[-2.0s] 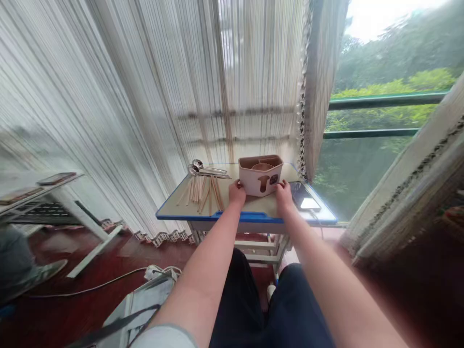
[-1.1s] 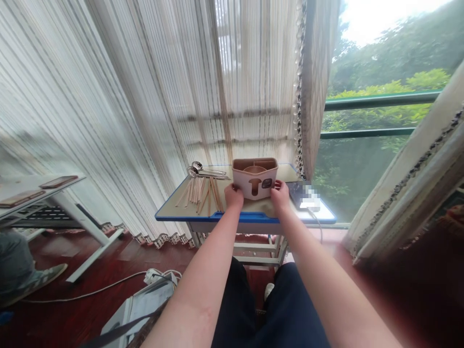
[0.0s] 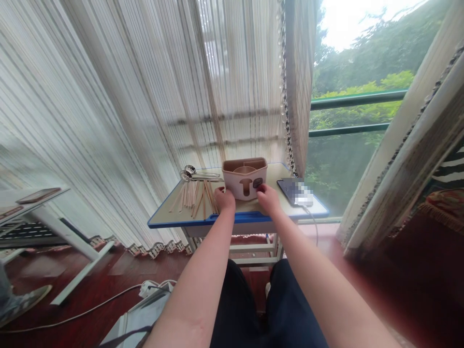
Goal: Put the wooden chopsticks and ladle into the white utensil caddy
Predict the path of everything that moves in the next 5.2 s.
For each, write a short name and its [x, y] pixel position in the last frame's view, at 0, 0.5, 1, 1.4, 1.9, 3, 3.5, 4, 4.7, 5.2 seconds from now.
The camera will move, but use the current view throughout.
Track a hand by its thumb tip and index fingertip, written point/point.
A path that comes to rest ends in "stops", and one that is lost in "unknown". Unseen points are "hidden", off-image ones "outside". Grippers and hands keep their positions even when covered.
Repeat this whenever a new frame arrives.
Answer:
wooden chopstick: hidden hidden hidden [210, 196] [210, 195] [220, 188] [205, 190] [204, 187] [237, 146] [241, 123]
right hand: [260, 193]/[256, 192] [260, 192]/[256, 192] [231, 200]/[226, 199] [216, 206]/[213, 203] [216, 206]/[217, 206] [230, 195]/[230, 197] [221, 201]/[221, 205] [221, 201]/[219, 203] [245, 171]/[241, 171] [247, 141]/[247, 146]

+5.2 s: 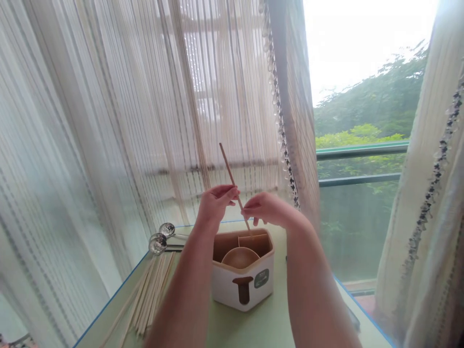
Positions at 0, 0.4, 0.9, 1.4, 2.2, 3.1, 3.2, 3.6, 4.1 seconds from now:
wooden chopstick: [235, 189] [242, 192] [239, 190] [240, 184] [235, 205] [239, 213] stops
left hand: [238, 191]/[237, 190] [247, 198]/[245, 197] [244, 198]/[241, 194] [241, 202]/[240, 197] [239, 204]/[235, 202] [241, 222]/[240, 221] [239, 227]/[238, 227] [239, 217]/[237, 217] [243, 212]/[240, 215]
right hand: [245, 215]/[245, 221] [250, 221]/[251, 227] [242, 218]/[244, 223] [240, 220]/[242, 224] [240, 234]/[240, 233] stops

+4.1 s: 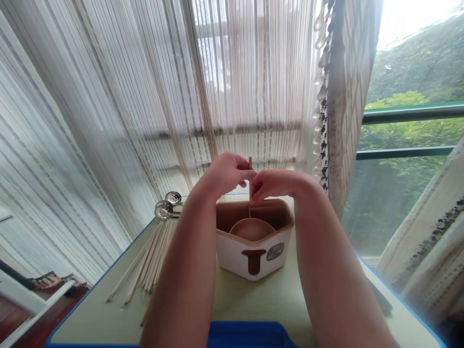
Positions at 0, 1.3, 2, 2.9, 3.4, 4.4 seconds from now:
wooden chopstick: hidden hidden [176, 290] [193, 264] [170, 259] [256, 172]
left hand: [259, 176]/[254, 179] [243, 174]/[237, 175] [160, 262]/[163, 252] [182, 272]/[187, 262] [172, 268]/[174, 247] [259, 188]/[257, 184]
right hand: [255, 205]/[256, 203] [262, 197]/[262, 187] [189, 299]/[189, 288] [203, 281]/[207, 294] [189, 297]/[196, 303] [266, 249]/[261, 255]

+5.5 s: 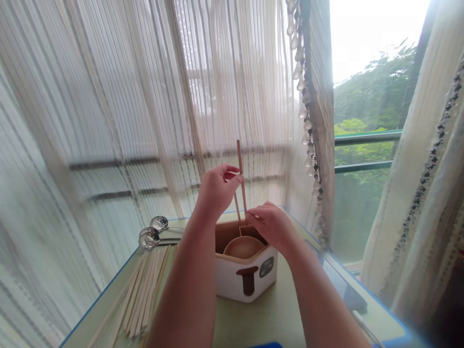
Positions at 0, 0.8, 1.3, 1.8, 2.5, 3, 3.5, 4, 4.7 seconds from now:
wooden chopstick: [242, 182] [243, 191] [244, 202] stops
left hand: [243, 175]/[241, 174] [244, 182]/[242, 182] [245, 186]/[242, 182] [248, 188]/[244, 183] [248, 194]/[245, 191] [252, 194]/[245, 192] [246, 201]/[245, 199] [248, 200]/[244, 196] [183, 231]/[174, 222]
right hand: [249, 214]/[248, 225] [251, 220]/[246, 221] [252, 221]/[247, 218] [252, 223]/[246, 218] [253, 223]/[248, 220] [252, 222]/[247, 219] [252, 223]/[246, 219] [251, 223]/[244, 221] [258, 247]/[244, 230]

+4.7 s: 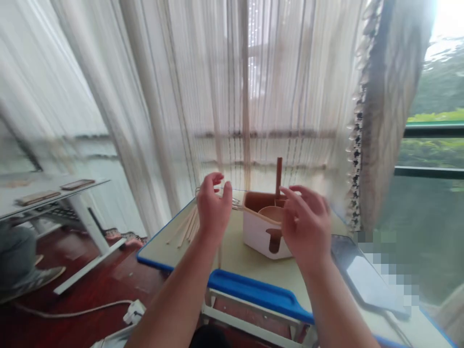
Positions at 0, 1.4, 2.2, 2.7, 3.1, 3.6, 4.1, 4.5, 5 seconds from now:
wooden chopstick: hidden [214, 228] [212, 226] [210, 226] [208, 223] [233, 205] [279, 147] [286, 142] [288, 149]
left hand: [230, 183]/[224, 176] [219, 238]/[217, 233] [218, 240]/[217, 237] [216, 236]/[218, 238] [217, 238]/[220, 238] [233, 221]/[238, 221] [286, 150]/[285, 148] [292, 147]/[291, 148] [290, 156]/[289, 157]
right hand: [286, 208]/[277, 192] [237, 249]/[237, 253] [235, 255]/[232, 254] [235, 256]/[232, 251] [236, 256]/[232, 252] [237, 254]/[232, 252] [291, 192]/[287, 197] [287, 185]/[281, 186] [285, 193]/[281, 196]

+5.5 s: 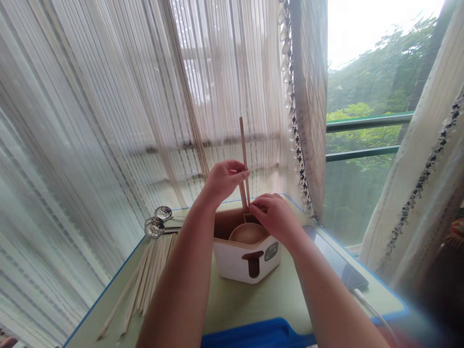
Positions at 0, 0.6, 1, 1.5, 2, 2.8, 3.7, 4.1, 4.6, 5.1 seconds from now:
wooden chopstick: [245, 163] [245, 178] [246, 191] [246, 193] [245, 193] [235, 190] stops
wooden chopstick: hidden hidden hidden hidden hidden hidden hidden [169, 270] [159, 258] [162, 256]
left hand: [250, 171]/[248, 170] [251, 181]/[248, 182] [250, 179]/[246, 181] [250, 181]/[247, 183] [251, 183]/[247, 183] [235, 177]/[228, 173] [174, 271]/[177, 264] [170, 269]/[173, 261] [159, 255]/[151, 249] [161, 255]/[151, 248]
right hand: [251, 205]/[250, 209] [253, 204]/[251, 207] [252, 205]/[251, 207] [253, 206]/[251, 207] [252, 206]/[249, 207] [243, 203]/[242, 204] [189, 284]/[184, 276] [191, 294]/[188, 290] [176, 295]/[181, 304] [181, 295]/[187, 306]

